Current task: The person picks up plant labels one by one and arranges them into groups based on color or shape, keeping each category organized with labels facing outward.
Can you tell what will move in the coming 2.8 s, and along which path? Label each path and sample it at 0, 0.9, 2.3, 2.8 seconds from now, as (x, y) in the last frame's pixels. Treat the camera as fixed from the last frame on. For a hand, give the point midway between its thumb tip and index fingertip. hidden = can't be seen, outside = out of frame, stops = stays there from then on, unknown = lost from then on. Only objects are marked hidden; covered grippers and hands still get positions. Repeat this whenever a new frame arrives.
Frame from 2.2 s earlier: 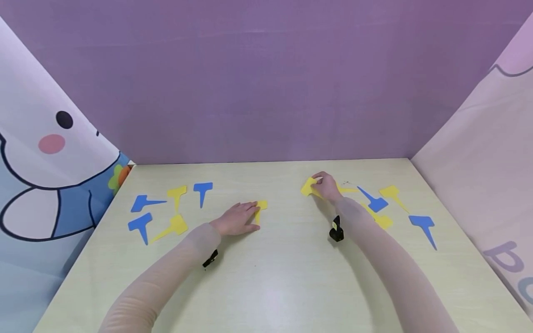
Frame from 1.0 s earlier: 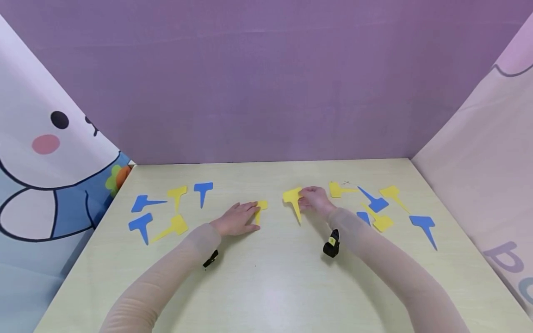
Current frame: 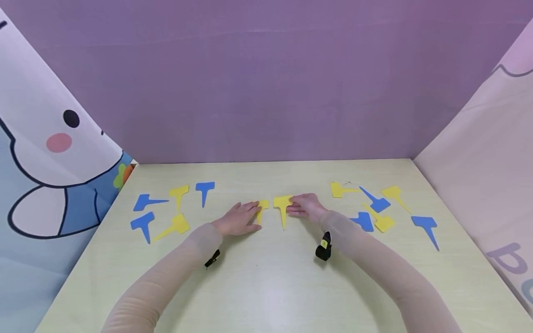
right hand: (289, 200) (287, 201) (294, 199) (304, 194)

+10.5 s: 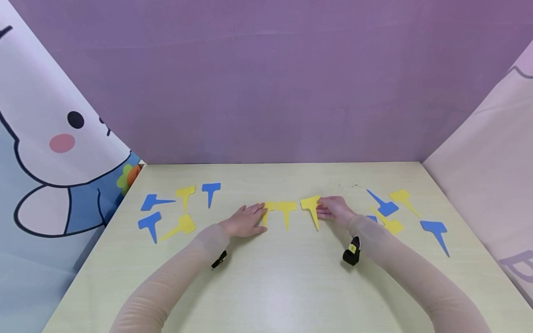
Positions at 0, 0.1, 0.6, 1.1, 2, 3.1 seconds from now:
right hand: (317, 202) (317, 202) (315, 203) (316, 205) (319, 206) (334, 206)

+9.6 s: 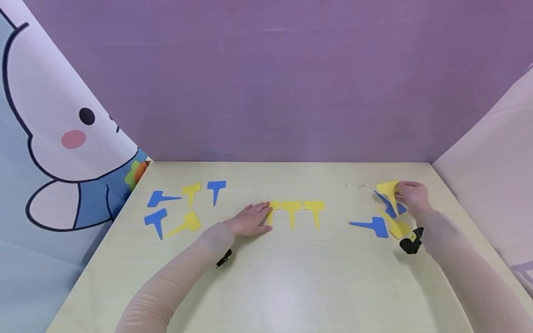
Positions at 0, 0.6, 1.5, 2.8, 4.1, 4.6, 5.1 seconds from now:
yellow T-shaped plant label: (389, 191) (370, 194) (350, 200) (338, 208) stops
right hand: (395, 185) (379, 186) (358, 195) (345, 202) (347, 202) (350, 201) (353, 199)

